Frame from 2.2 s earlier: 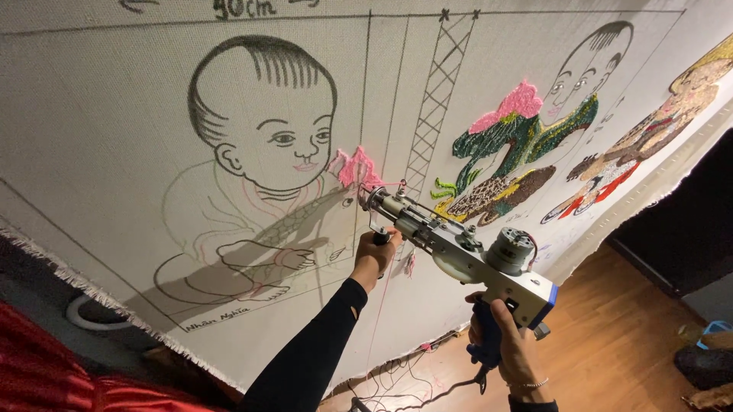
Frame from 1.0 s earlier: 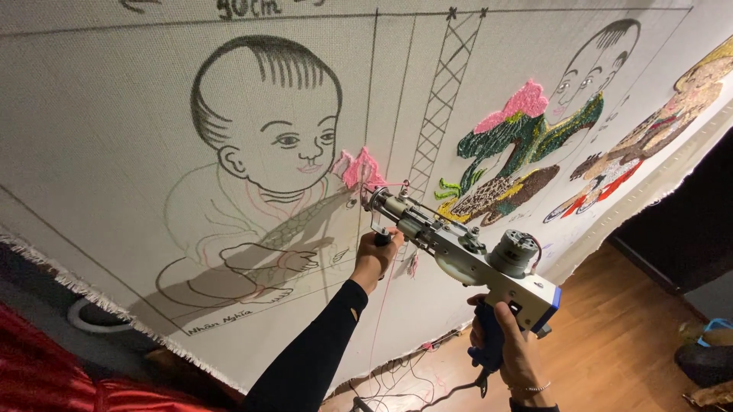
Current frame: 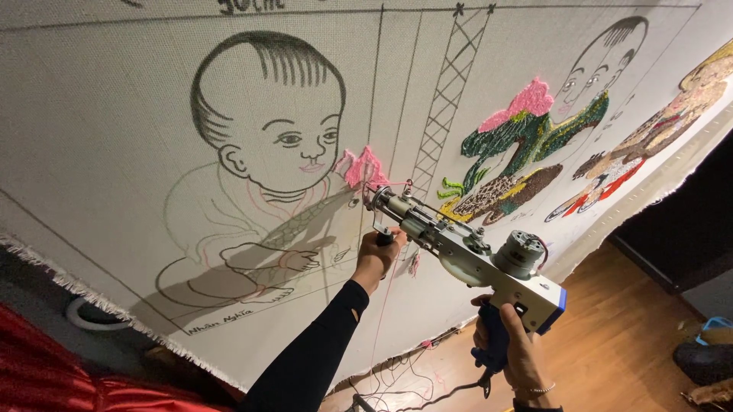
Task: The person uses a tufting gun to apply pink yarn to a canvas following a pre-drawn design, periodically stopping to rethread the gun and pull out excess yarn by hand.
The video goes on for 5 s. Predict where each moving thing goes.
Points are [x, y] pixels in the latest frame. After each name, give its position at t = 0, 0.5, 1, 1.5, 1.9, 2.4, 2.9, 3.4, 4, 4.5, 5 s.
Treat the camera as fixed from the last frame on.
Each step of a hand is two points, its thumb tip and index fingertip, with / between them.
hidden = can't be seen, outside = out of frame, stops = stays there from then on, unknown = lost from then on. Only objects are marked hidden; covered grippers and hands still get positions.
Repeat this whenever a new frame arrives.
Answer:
tufting gun: [479, 261] [481, 262] [480, 262] [475, 259] [469, 257] [479, 262] [479, 261] [476, 260] [471, 255] [447, 254] [435, 255]
left hand: [403, 236]/[405, 238] [406, 237]/[406, 241] [406, 237]/[405, 242] [403, 234]/[403, 237] [396, 231]/[387, 247] [406, 236]/[403, 244] [405, 236]/[405, 241] [403, 236]/[403, 242] [399, 231]/[394, 246] [388, 221]/[383, 232] [385, 219]/[377, 234]
right hand: [505, 304]/[479, 303] [508, 303]/[482, 302] [508, 304]/[481, 303] [504, 302]/[478, 301] [491, 301]/[466, 301] [508, 307]/[480, 305] [506, 302]/[479, 303] [504, 301]/[478, 304] [495, 298]/[471, 299] [454, 295]/[446, 289] [441, 300]/[439, 304]

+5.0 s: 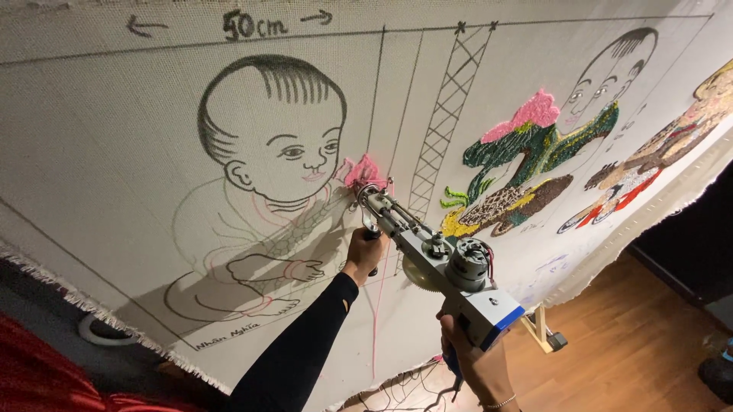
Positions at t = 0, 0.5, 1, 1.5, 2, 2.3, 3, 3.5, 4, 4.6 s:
tufting gun: [439, 269] [438, 270] [441, 269] [438, 267] [440, 266] [442, 265] [442, 264] [448, 262] [487, 274] [497, 292]
pink yarn strand: [376, 318] [377, 316] [376, 316] [375, 313] [375, 310] [377, 308] [376, 308] [374, 308] [376, 323] [375, 340]
left hand: [389, 231]/[381, 247] [388, 231]/[380, 249] [391, 230]/[381, 248] [390, 227]/[381, 246] [393, 222]/[385, 238] [389, 225]/[383, 240] [391, 220]/[382, 237] [390, 221]/[382, 237] [414, 232]/[417, 238] [419, 249]/[418, 254]
right hand: [444, 316]/[442, 319] [444, 317]/[442, 322] [457, 316]/[442, 310] [453, 314]/[443, 313] [457, 312]/[448, 315] [459, 310]/[447, 309] [458, 309]/[445, 309] [462, 308]/[447, 309] [523, 327]/[485, 312] [537, 349]/[489, 330]

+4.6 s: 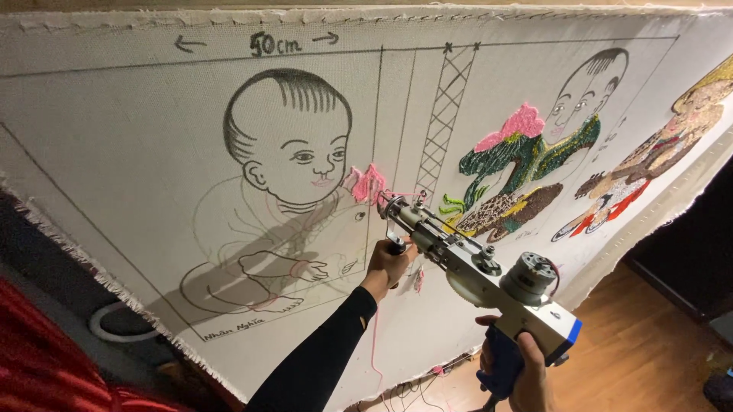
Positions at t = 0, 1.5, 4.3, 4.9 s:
tufting gun: [489, 284] [484, 287] [372, 322] [408, 354]
left hand: [416, 246]/[416, 252] [392, 283]/[394, 253] [352, 281]/[355, 279] [399, 301]/[402, 295]

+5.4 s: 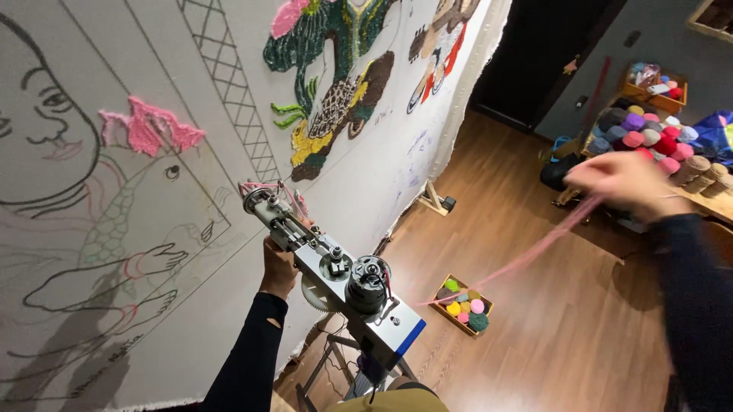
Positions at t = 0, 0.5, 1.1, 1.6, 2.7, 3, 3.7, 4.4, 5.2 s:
tufting gun: [334, 278] [313, 261] [317, 202] [321, 191] [322, 193] [323, 192] [321, 191] [299, 196] [286, 193]
pink yarn strand: [533, 252] [417, 254] [275, 256] [270, 264] [263, 292] [264, 291] [266, 293] [259, 284] [257, 274]
left hand: [304, 232]/[310, 225] [276, 247]/[276, 245] [242, 210]/[253, 227] [247, 195]/[248, 189] [257, 195]/[257, 192] [258, 195]/[258, 193] [258, 194]/[258, 193] [240, 191]/[242, 194] [229, 184]/[233, 206]
right hand: [574, 180]/[577, 175] [438, 211]/[430, 183] [350, 245]/[338, 237] [340, 236]/[336, 232] [332, 239]/[332, 234] [332, 237]/[331, 233] [328, 236]/[328, 233] [302, 242]/[304, 236] [288, 241]/[303, 255]

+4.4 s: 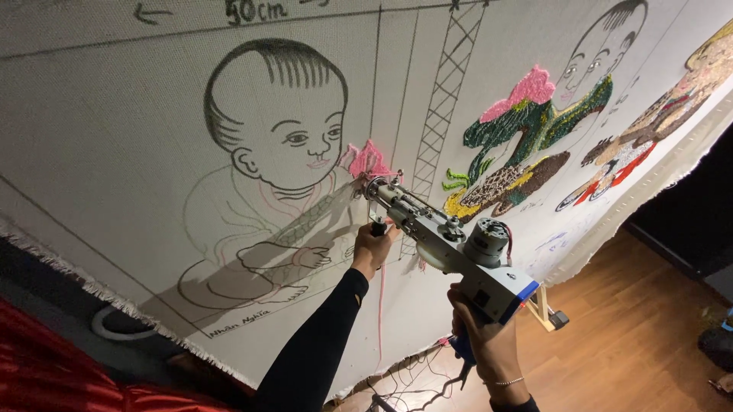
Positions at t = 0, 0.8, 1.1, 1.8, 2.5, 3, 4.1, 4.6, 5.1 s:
tufting gun: [454, 252] [443, 245] [444, 245] [445, 243] [446, 241] [449, 238] [453, 235] stops
pink yarn strand: [381, 309] [383, 299] [386, 299] [385, 297] [386, 297] [385, 297] [384, 298] [385, 293] [385, 291]
left hand: [400, 225]/[397, 227] [392, 216]/[387, 234] [393, 216]/[385, 235] [393, 211]/[390, 225] [392, 209]/[386, 226] [391, 207]/[381, 226] [389, 203]/[387, 204] [387, 204]/[382, 212] [389, 200]/[386, 204]
right hand: [451, 296]/[451, 291] [441, 290]/[447, 308] [442, 289]/[451, 312] [442, 287]/[450, 302] [443, 287]/[450, 301] [444, 286]/[451, 298] [449, 282]/[448, 291] stops

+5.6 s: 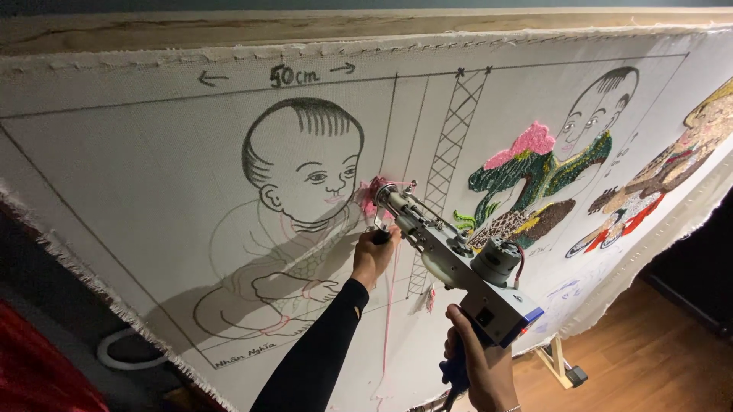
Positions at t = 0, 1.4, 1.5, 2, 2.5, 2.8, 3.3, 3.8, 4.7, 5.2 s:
tufting gun: [462, 268] [507, 301] [510, 301] [515, 302] [512, 308] [503, 308] [487, 305] [485, 307] [483, 303] [497, 310]
pink yarn strand: [387, 320] [387, 357] [388, 355] [388, 355] [388, 355] [388, 355] [382, 373] [380, 370] [378, 366] [377, 364]
left hand: [398, 232]/[393, 240] [434, 270]/[431, 264] [429, 270]/[427, 268] [375, 221]/[382, 223] [381, 287]/[367, 283] [387, 304]/[371, 292] [424, 275]/[416, 285] [416, 268]/[410, 283] [410, 276]/[405, 280] [423, 284]/[417, 287]
right hand: [452, 311]/[451, 319] [516, 352]/[507, 343] [518, 354]/[509, 345] [520, 353]/[512, 345] [515, 355]/[509, 348] [511, 359]/[504, 349] [491, 351]/[484, 345] [486, 351]/[481, 349] [484, 346]/[481, 343] [502, 359]/[494, 353]

